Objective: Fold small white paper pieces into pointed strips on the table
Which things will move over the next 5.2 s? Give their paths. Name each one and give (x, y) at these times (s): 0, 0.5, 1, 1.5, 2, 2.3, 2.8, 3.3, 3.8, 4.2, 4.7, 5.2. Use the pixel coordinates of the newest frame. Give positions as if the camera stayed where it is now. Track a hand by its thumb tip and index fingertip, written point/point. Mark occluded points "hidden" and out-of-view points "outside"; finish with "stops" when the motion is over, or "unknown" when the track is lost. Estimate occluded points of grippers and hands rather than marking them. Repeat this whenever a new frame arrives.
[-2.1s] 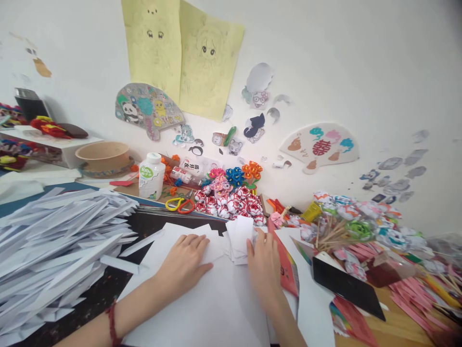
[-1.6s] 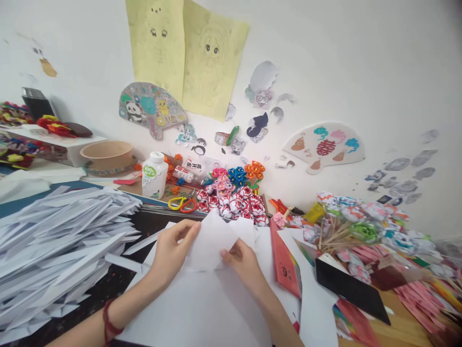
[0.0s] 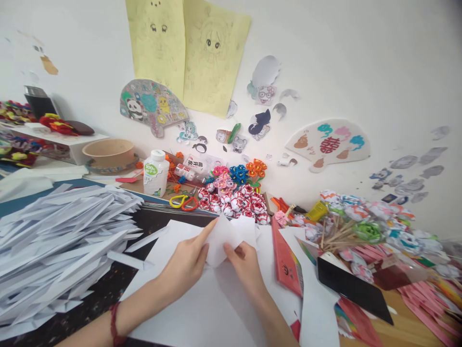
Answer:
creased white paper sheet: (222, 240) (226, 250) (226, 239) (216, 256) (218, 259) (216, 262) (215, 264) (214, 267) (212, 273) (211, 272) (216, 271) (221, 265)
left hand: (205, 247)/(218, 220) (201, 256)/(226, 233) (201, 256)/(231, 236) (218, 244)/(221, 246) (219, 248)/(218, 250) (218, 243)/(219, 248) (217, 242)/(218, 248) (218, 243)/(216, 250) (216, 240)/(209, 254) (212, 237)/(207, 249) (217, 244)/(206, 259) (220, 252)/(208, 262)
right hand: (227, 242)/(221, 242) (225, 246)/(221, 252) (237, 238)/(224, 246) (228, 243)/(222, 257) (225, 245)/(230, 256) (224, 249)/(225, 257) (226, 247)/(226, 259) (227, 246)/(229, 261) (224, 252)/(225, 267) (222, 253)/(226, 270) (225, 250)/(229, 266) (232, 245)/(235, 260)

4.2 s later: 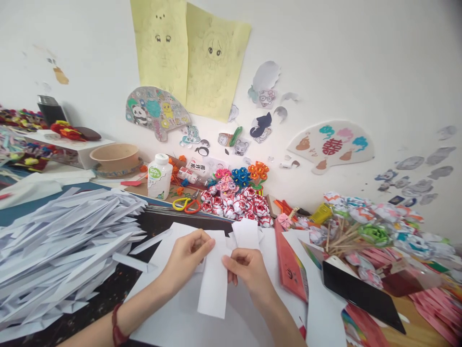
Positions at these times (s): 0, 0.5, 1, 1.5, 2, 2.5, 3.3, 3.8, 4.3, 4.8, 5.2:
creased white paper sheet: (214, 275) (219, 274) (224, 267) (230, 259) (228, 259) (218, 277) (250, 253) (219, 264) (224, 291) (221, 285) (211, 259)
left hand: (215, 240)/(210, 251) (220, 247)/(209, 261) (222, 254)/(211, 265) (224, 254)/(217, 266) (218, 253)/(203, 266) (220, 258)/(215, 271) (211, 252)/(208, 262) (215, 246)/(212, 255) (219, 260)/(216, 269) (212, 255)/(211, 266) (206, 241)/(204, 251)
right hand: (225, 255)/(229, 272) (228, 252)/(232, 268) (235, 247)/(238, 262) (246, 243)/(247, 257) (241, 247)/(243, 255) (226, 254)/(225, 260) (261, 240)/(264, 253) (227, 255)/(226, 261) (221, 264)/(222, 277) (227, 271)/(229, 278) (231, 269)/(230, 276)

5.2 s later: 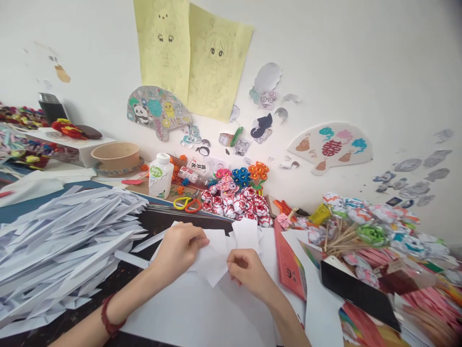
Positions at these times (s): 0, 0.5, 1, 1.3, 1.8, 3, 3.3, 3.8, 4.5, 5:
creased white paper sheet: (212, 257) (214, 240) (226, 247) (227, 247) (227, 254) (226, 250) (225, 269) (217, 275) (223, 267) (216, 286)
left hand: (207, 240)/(205, 249) (205, 224)/(203, 232) (224, 258)/(226, 233) (226, 269)/(228, 234) (220, 246)/(229, 244) (224, 259)/(230, 240) (222, 252)/(224, 254) (222, 253)/(219, 269) (219, 254)/(217, 265) (220, 259)/(214, 270)
right hand: (232, 267)/(230, 273) (228, 256)/(225, 244) (230, 256)/(230, 233) (232, 257)/(229, 233) (234, 245)/(228, 239) (234, 248)/(233, 250) (231, 248)/(235, 251) (226, 251)/(226, 251) (234, 247)/(241, 260) (225, 253)/(231, 266)

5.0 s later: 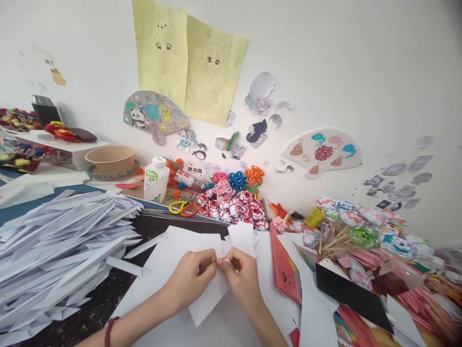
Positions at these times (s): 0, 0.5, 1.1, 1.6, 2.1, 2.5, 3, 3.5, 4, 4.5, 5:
creased white paper sheet: (211, 291) (225, 275) (219, 258) (225, 293) (213, 266) (212, 246) (222, 253) (217, 267) (208, 292) (209, 301) (208, 305)
left hand: (215, 263)/(209, 276) (212, 266)/(211, 275) (216, 250)/(213, 260) (218, 267)/(216, 279) (208, 249)/(205, 261) (203, 234)/(202, 243) (220, 257)/(220, 240) unknown
right hand: (220, 258)/(226, 270) (237, 251)/(243, 265) (232, 251)/(232, 258) (224, 270)/(226, 283) (234, 270)/(235, 280) (227, 258)/(223, 253) (227, 261)/(225, 237) (229, 253)/(222, 249) (221, 259)/(218, 267) stops

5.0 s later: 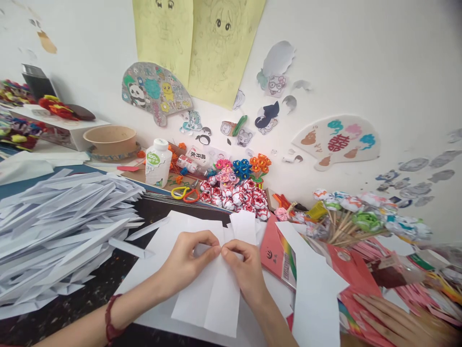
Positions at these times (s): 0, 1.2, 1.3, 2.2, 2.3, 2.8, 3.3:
creased white paper sheet: (210, 291) (214, 269) (212, 267) (217, 256) (217, 253) (217, 253) (220, 245)
left hand: (220, 247)/(220, 254) (217, 241)/(214, 248) (218, 241)/(214, 247) (217, 234)/(214, 234) (216, 232)/(213, 231) (217, 242)/(216, 240) unknown
right hand: (223, 248)/(219, 257) (226, 242)/(226, 248) (226, 243)/(227, 248) (234, 236)/(231, 232) (231, 240)/(228, 232) (227, 244)/(225, 245) (233, 237)/(230, 236)

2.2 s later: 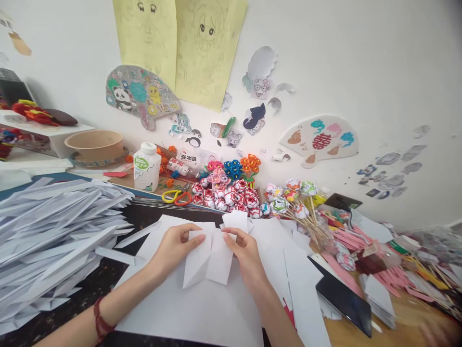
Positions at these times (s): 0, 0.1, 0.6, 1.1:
creased white paper sheet: (209, 256) (209, 254) (209, 254) (212, 246)
right hand: (225, 236)/(222, 232) (222, 239)/(219, 232) (219, 244)/(217, 245) (225, 237)/(222, 236)

